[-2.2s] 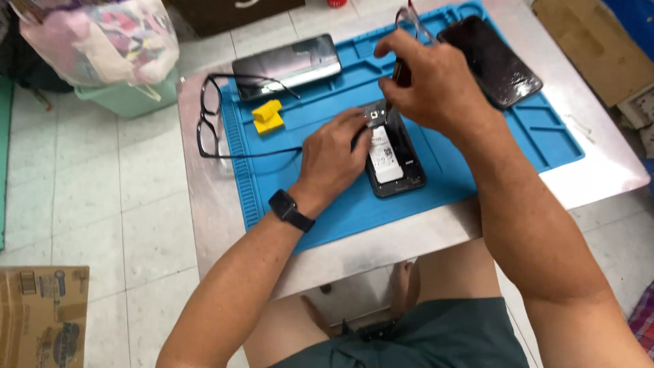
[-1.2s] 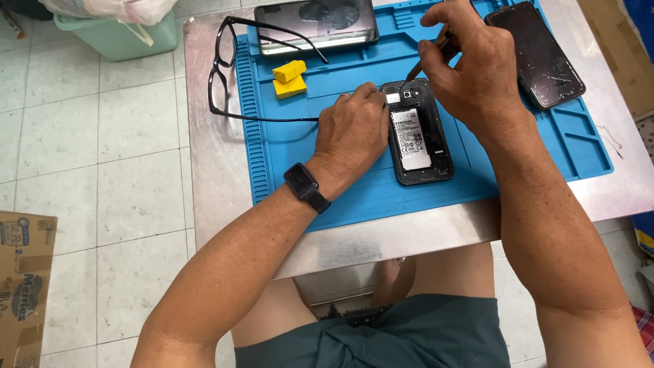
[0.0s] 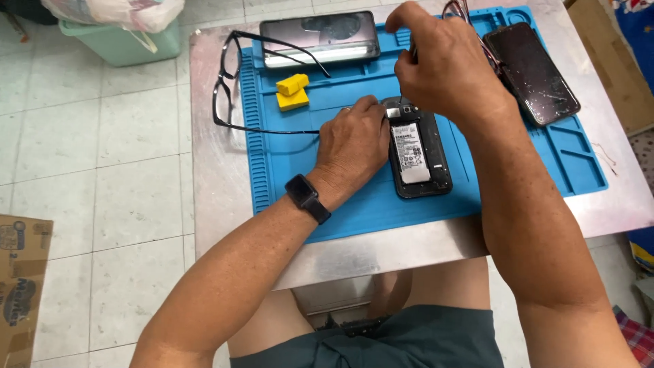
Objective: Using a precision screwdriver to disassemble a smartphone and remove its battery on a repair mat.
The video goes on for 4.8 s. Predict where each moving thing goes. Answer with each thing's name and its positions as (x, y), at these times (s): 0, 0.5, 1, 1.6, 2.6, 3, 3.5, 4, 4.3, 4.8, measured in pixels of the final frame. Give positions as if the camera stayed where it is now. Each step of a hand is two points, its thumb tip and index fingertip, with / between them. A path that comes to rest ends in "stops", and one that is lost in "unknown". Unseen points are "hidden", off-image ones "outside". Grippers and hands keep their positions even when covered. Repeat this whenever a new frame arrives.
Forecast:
right hand: (410, 55)/(392, 27) (414, 56)/(401, 9) (413, 66)/(386, 20) (392, 49)/(399, 10) (400, 59)/(393, 17) (409, 50)/(401, 25) (403, 62)/(385, 27) (405, 60)/(389, 20) (404, 54)/(397, 15) (406, 50)/(395, 18)

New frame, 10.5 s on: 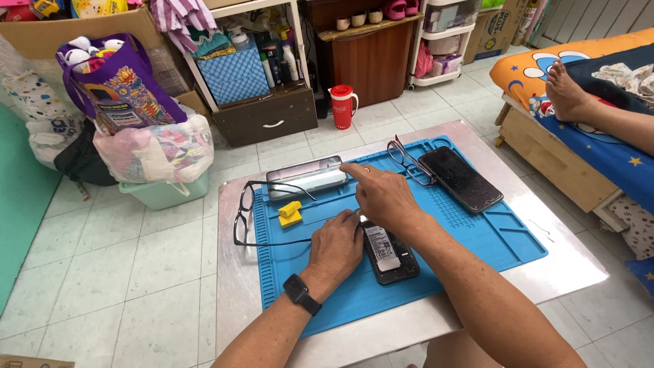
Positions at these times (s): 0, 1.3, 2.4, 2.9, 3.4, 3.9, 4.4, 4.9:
precision screwdriver: (366, 172) (367, 191) hidden hidden hidden hidden hidden (365, 173)

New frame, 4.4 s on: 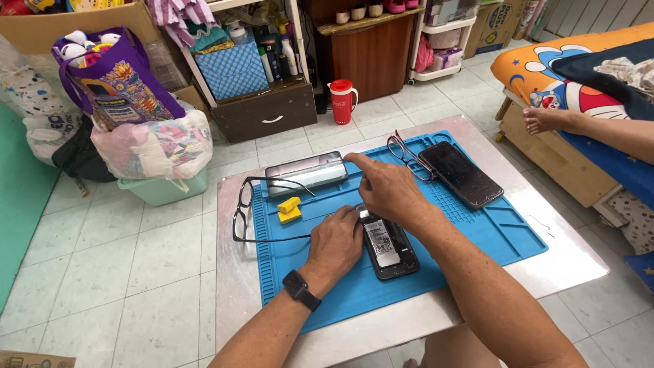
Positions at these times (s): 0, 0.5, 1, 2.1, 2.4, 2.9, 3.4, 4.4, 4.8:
right hand: (367, 180)/(346, 156) (363, 180)/(340, 159) (363, 184)/(340, 158) (366, 178)/(349, 155) (366, 182)/(347, 154) (366, 177)/(354, 155) (362, 182)/(343, 156) (364, 180)/(347, 163) (359, 185)/(337, 170)

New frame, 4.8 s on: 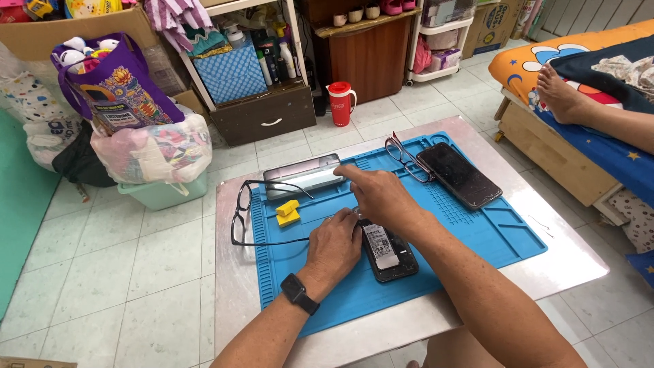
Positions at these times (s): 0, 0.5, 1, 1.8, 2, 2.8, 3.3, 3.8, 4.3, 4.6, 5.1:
right hand: (357, 187)/(335, 173) (356, 186)/(334, 163) (361, 184)/(344, 164) (361, 189)/(332, 168) (352, 193)/(329, 170) (365, 183)/(348, 164) (363, 191)/(336, 172) (362, 188)/(342, 162) (360, 187)/(340, 168) (360, 184)/(348, 165) (359, 184)/(349, 166)

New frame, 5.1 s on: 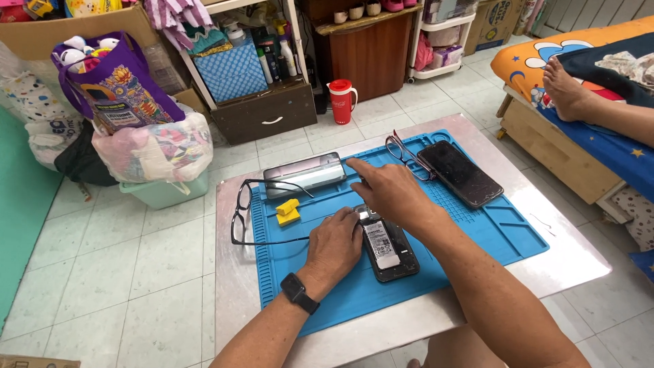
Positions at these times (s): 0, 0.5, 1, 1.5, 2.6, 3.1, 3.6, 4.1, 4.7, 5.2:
left hand: (359, 226)/(359, 217) (360, 227)/(359, 217) (371, 212)/(371, 203) (362, 188)/(360, 186) (349, 191)/(349, 192) (347, 189)/(349, 185) (350, 187)/(351, 186) (363, 185)/(356, 191) (363, 186)/(359, 162) (360, 186)/(351, 168)
right hand: (359, 182)/(349, 165) (357, 186)/(350, 171) (340, 177)/(351, 188) (352, 163)/(339, 164) (377, 194)/(380, 195) (379, 195)/(379, 197) stops

